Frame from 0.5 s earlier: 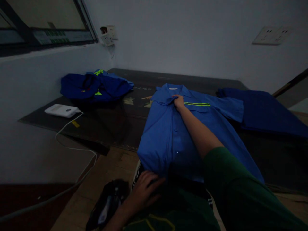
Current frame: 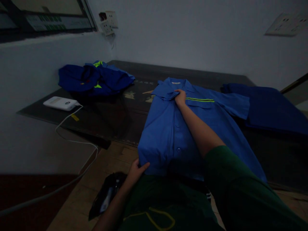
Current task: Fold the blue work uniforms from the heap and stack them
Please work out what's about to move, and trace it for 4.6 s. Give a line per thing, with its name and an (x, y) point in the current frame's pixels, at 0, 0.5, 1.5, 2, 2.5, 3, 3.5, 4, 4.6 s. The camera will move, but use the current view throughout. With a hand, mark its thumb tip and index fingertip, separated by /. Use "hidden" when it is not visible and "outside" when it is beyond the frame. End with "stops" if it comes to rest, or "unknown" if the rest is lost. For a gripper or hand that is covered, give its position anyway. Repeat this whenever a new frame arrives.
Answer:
light blue work shirt with reflective stripes: (185, 127) (187, 126) (192, 131) (195, 132) (194, 132) (193, 131) (191, 131) (189, 129) (183, 120)
right hand: (174, 94)/(173, 92) (174, 95)/(174, 90) (163, 168)/(166, 169) (168, 172)/(167, 180) (163, 170)/(158, 169) (166, 168)/(161, 164) (165, 169)/(163, 169) unknown

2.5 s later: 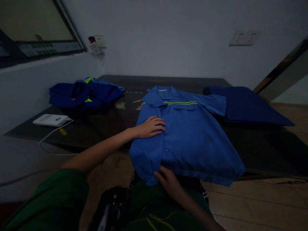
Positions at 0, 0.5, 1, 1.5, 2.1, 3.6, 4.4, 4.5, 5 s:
light blue work shirt with reflective stripes: (178, 132) (178, 131) (177, 132) (177, 130) (172, 122) (171, 122) (171, 119) (171, 120) (172, 122)
left hand: (161, 133)/(165, 133) (163, 131)/(162, 131) (152, 128)/(155, 120) (141, 105)/(144, 101) (147, 89)/(151, 88) (156, 96)/(156, 93) (157, 106)/(160, 107) (157, 107)/(160, 108) (157, 108)/(161, 105)

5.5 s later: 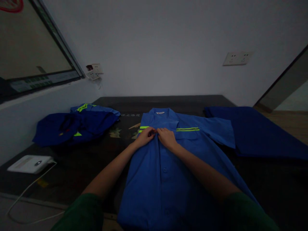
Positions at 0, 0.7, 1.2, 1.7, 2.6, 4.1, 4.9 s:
light blue work shirt with reflective stripes: (172, 159) (172, 157) (172, 160) (172, 156) (172, 161) (172, 161) (171, 167)
left hand: (154, 136)/(157, 133) (156, 136)/(156, 135) (157, 135)/(157, 136) (157, 135)/(158, 128) (151, 120)/(149, 115) (148, 168)/(150, 154) (155, 200)/(158, 176)
right hand: (160, 134)/(158, 133) (161, 137)/(161, 136) (163, 142)/(161, 140) (162, 136)/(160, 136) (157, 136)/(159, 135) (150, 132)/(149, 130) (138, 125)/(141, 120)

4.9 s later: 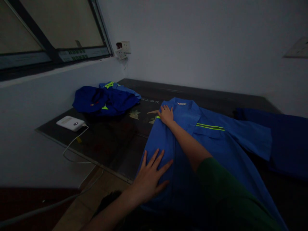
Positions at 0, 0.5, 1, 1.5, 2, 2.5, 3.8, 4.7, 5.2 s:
light blue work shirt with reflective stripes: (185, 157) (186, 152) (186, 157) (186, 157) (189, 152) (187, 150) (182, 151) (188, 153) (192, 159)
left hand: (167, 181)/(173, 161) (166, 191)/(172, 177) (140, 197)/(144, 195) (141, 206)/(142, 199) (152, 150)/(155, 151) (170, 122)/(171, 116) (173, 105)/(170, 100) (203, 118)/(204, 111) (253, 145)/(279, 144)
right hand: (158, 110)/(161, 106) (165, 120)/(165, 114) (149, 127)/(148, 122) (150, 124)/(149, 119) (180, 124)/(179, 123) (176, 126)/(178, 125) (173, 128)/(171, 123) unknown

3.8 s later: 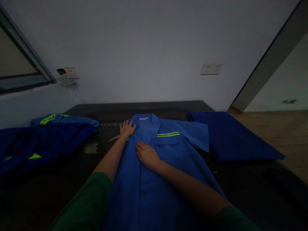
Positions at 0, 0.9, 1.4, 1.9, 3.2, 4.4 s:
light blue work shirt with reflective stripes: (154, 172) (158, 174) (164, 179) (166, 181) (142, 177) (141, 169)
left hand: (135, 124)/(133, 120) (162, 132)/(162, 125) (203, 144)/(216, 138) (188, 124)/(190, 122) (130, 138)/(131, 125) (129, 150)/(135, 147)

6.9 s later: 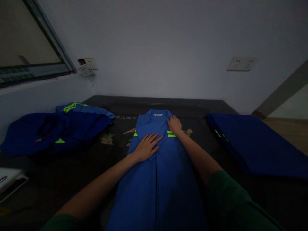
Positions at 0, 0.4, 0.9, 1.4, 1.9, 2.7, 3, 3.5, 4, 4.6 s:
light blue work shirt with reflective stripes: (156, 160) (157, 161) (156, 163) (157, 165) (157, 165) (157, 161) (157, 161) (157, 173) (156, 169) (157, 166)
left hand: (159, 147)/(163, 137) (158, 148)/(157, 137) (153, 157)/(156, 145) (153, 157)/(156, 154) (154, 159)/(158, 154) (157, 177)/(167, 166) (156, 181)/(168, 169) (145, 163)/(151, 154) (140, 134)/(142, 128) (138, 132)/(137, 120)
right hand: (168, 120)/(170, 118) (166, 120)/(167, 115) (153, 131)/(152, 125) (157, 139)/(158, 140) (155, 143)/(157, 142) (152, 139)/(147, 133) (152, 139)/(148, 133) (159, 135)/(154, 131) (176, 136)/(174, 131) (170, 136)/(168, 132)

